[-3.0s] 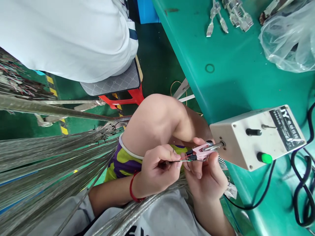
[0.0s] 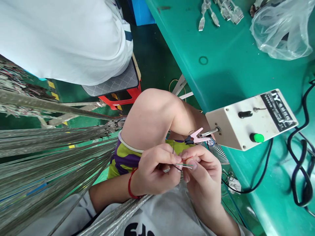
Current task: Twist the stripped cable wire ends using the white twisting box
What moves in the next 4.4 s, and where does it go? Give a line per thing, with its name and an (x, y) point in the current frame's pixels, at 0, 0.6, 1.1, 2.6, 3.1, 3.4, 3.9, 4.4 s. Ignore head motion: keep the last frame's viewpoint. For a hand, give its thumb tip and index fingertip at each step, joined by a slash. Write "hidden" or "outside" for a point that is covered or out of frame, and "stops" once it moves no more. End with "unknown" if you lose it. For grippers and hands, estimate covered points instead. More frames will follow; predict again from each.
grey cable with stripped coloured wire ends: (172, 165) (167, 148) (170, 145) (164, 158) (185, 182) (188, 186) (185, 179) (167, 159)
left hand: (182, 164)/(179, 167) (181, 148)/(173, 149) (182, 144)/(175, 147) (172, 157)/(169, 159) (189, 181)/(194, 184) (193, 188)/(198, 190) (190, 177)/(192, 185) (177, 155)/(177, 158)
right hand: (186, 157)/(182, 160) (218, 131)/(193, 129) (213, 130)/(195, 127) (219, 166)/(200, 155) (192, 170)/(192, 173) (194, 167)/(190, 172) (193, 158)/(189, 167) (208, 137)/(189, 145)

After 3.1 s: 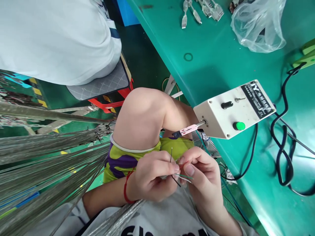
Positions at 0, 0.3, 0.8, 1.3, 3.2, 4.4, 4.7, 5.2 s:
grey cable with stripped coloured wire ends: (174, 174) (177, 178) (175, 172) (157, 155) (154, 145) (159, 144) stops
left hand: (180, 174)/(182, 175) (182, 179)/(185, 180) (181, 170)/(181, 176) (167, 150)/(166, 152) (166, 141)/(160, 146) (170, 141)/(163, 144) (172, 141)/(165, 144) (172, 141)/(166, 145)
right hand: (181, 163)/(181, 165) (182, 159)/(180, 165) (181, 151)/(179, 160) (195, 129)/(179, 139) (241, 142)/(215, 122) (198, 120)/(180, 125) (197, 121)/(180, 126) (189, 142)/(175, 146)

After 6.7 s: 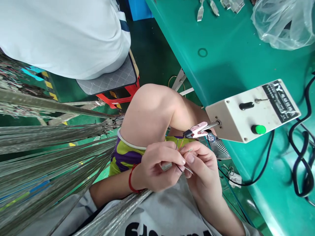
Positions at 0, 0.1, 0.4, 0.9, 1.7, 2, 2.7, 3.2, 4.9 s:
grey cable with stripped coloured wire ends: (177, 165) (178, 165) (172, 162) (168, 142) (170, 141) (167, 142) (162, 146) (165, 145) (159, 152)
left hand: (188, 167)/(184, 169) (188, 166)/(184, 170) (183, 160)/(181, 163) (180, 142)/(175, 143) (182, 141)/(180, 143) (180, 140)/(178, 144) (172, 144)/(169, 148) (175, 143)/(173, 148) (169, 149)/(166, 155)
right hand: (185, 153)/(183, 154) (184, 152)/(183, 154) (200, 135)/(187, 149) (211, 123)/(190, 125) (207, 134)/(180, 139) unknown

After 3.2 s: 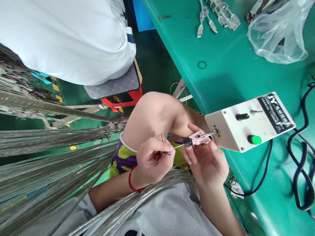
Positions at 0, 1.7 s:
grey cable with stripped coloured wire ends: (165, 151) (159, 158)
left hand: (175, 150)/(172, 155) (169, 156)/(166, 162)
right hand: (206, 137)/(190, 128) (233, 174)/(221, 152)

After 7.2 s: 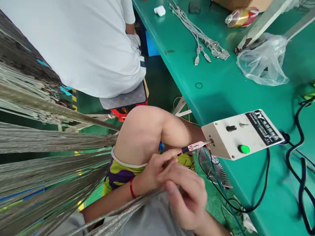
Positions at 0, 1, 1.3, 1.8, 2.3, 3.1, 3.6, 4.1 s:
grey cable with stripped coloured wire ends: (166, 165) (188, 170) (194, 175) (192, 175) (186, 165) (176, 160) (169, 155) (169, 150)
right hand: (167, 185)/(157, 187) (194, 169)/(193, 168) (209, 165)/(194, 166) (201, 169)/(193, 176) (190, 163)/(187, 164) (186, 156)/(180, 159) (195, 151)/(185, 161) (204, 143)/(188, 150)

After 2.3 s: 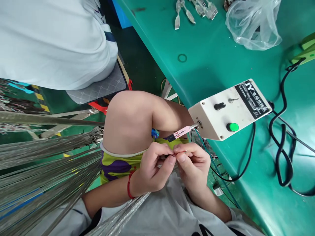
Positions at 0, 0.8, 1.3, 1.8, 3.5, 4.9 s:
grey cable with stripped coloured wire ends: (172, 155) (161, 152) (153, 148) (152, 143) (156, 145) (160, 160)
left hand: (175, 159)/(173, 156) (169, 155)/(165, 151) (161, 149)/(156, 148) (162, 142)/(158, 144) (161, 146)/(162, 145) (167, 163)/(164, 164)
right hand: (176, 153)/(174, 153) (171, 146)/(167, 149) (181, 139)/(172, 150) (190, 128)/(174, 137) (233, 137)/(239, 128) (175, 148)/(170, 152)

